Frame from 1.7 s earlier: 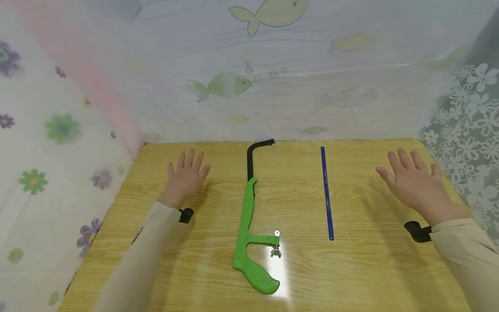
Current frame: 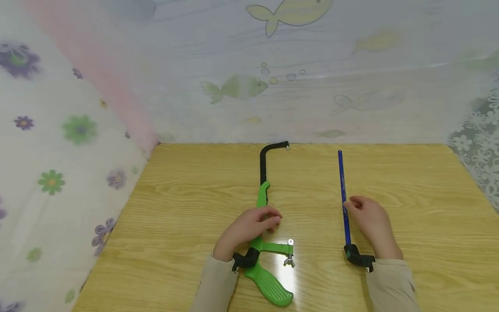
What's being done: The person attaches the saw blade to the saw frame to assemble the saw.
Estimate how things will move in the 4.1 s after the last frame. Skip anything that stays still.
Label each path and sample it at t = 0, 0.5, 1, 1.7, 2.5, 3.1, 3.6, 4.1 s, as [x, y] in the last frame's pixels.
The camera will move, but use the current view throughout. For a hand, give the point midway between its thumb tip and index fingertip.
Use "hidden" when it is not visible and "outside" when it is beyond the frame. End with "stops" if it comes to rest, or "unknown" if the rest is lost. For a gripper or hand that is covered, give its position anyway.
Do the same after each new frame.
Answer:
blue saw blade: [344, 200] [344, 202] [342, 204] [342, 204] [334, 205] [317, 199] [311, 194] [307, 194]
left hand: [278, 219] [279, 229] [282, 237] [279, 242] stops
right hand: [346, 199] [344, 205] [345, 207] [346, 208] [333, 210] [314, 201] [309, 194] [306, 195]

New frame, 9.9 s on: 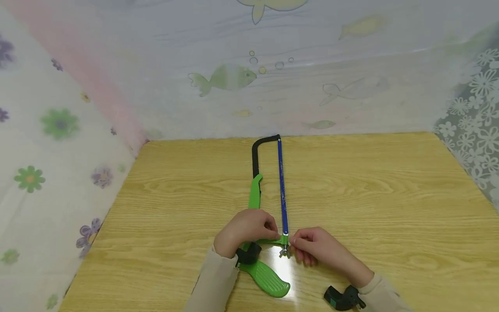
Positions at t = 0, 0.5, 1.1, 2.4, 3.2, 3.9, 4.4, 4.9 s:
right hand: [290, 245] [289, 249] [287, 250] stops

